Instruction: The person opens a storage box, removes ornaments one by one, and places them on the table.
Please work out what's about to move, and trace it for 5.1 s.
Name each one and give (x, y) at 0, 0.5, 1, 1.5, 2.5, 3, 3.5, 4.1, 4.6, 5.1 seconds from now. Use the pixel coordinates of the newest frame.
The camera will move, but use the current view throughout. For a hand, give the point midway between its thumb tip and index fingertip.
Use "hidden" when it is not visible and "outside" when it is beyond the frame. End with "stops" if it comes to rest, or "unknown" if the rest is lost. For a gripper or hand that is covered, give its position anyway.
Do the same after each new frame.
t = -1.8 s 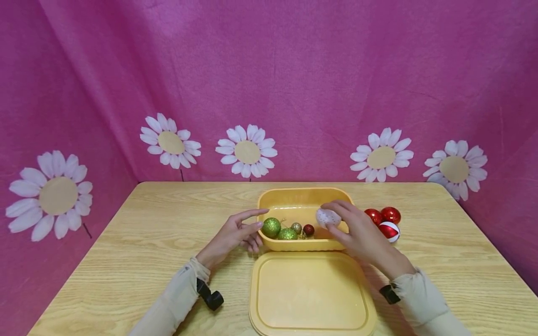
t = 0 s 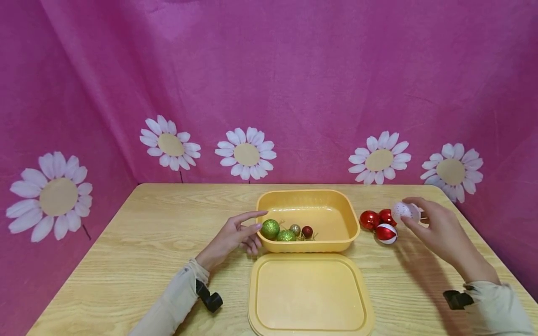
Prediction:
white speckled ball ornament: (406, 213) (406, 228) (401, 231) stops
right hand: (400, 209) (398, 222) (395, 222) (398, 215) (351, 205) (332, 208) (315, 216) (306, 227) (306, 229) (308, 224)

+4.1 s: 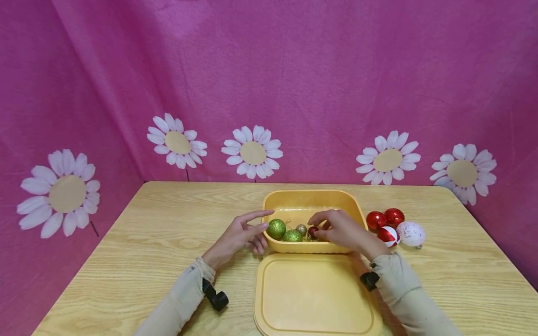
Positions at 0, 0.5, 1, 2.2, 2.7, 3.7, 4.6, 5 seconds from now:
small dark red ball ornament: (314, 231) (314, 232) (317, 226) (397, 201) (417, 208) hidden hidden hidden
right hand: (313, 227) (313, 229) (315, 224) (393, 198) (412, 205) (414, 217) (410, 203) (383, 204)

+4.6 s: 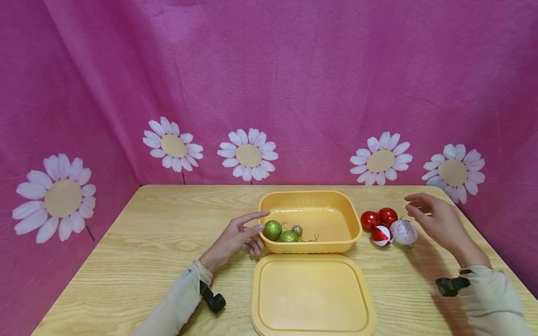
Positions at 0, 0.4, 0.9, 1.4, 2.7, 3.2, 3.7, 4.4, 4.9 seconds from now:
small gold glitter ball ornament: (297, 231) (297, 231) (297, 231) (297, 231) (297, 233) (297, 235) (299, 229) (331, 221) (367, 213)
right hand: (402, 202) (376, 204) (340, 209) (311, 216) (297, 231) (296, 234) (298, 226) (328, 220) (362, 211)

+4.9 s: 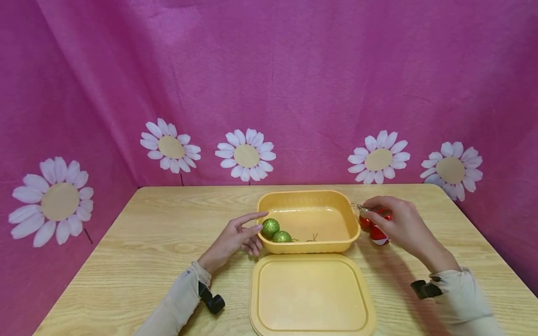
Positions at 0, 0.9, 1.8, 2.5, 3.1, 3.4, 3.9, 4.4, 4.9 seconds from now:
small gold glitter ball ornament: (365, 212) (415, 213) hidden hidden hidden hidden hidden hidden hidden
right hand: (360, 210) (410, 209) (411, 219) (407, 209) (360, 206) (333, 213) (296, 223) (280, 233) (282, 233)

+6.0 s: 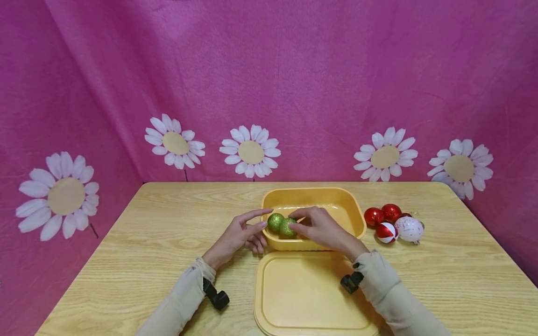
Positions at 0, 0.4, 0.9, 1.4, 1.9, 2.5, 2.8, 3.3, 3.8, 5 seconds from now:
green glitter ball ornament: (288, 228) (300, 224) (327, 216) (369, 224) (397, 240) (405, 250) stops
right hand: (289, 221) (301, 218) (329, 212) (367, 218) (395, 232) (400, 244) (400, 244) (398, 237) (370, 228) (297, 215)

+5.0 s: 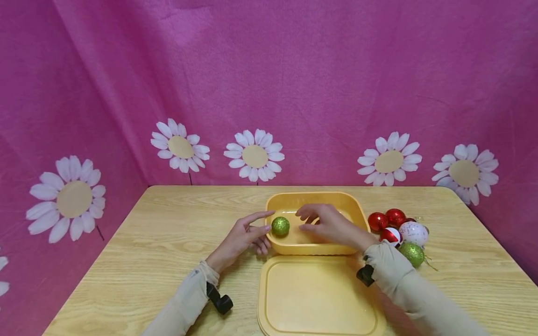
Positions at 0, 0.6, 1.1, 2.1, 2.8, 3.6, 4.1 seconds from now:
green glitter ball ornament: (280, 227) (275, 226) (275, 226) (318, 213) (387, 221) (447, 246) (435, 256)
right hand: (301, 220) (281, 223) (275, 223) (318, 211) (384, 219) (441, 243) (429, 251)

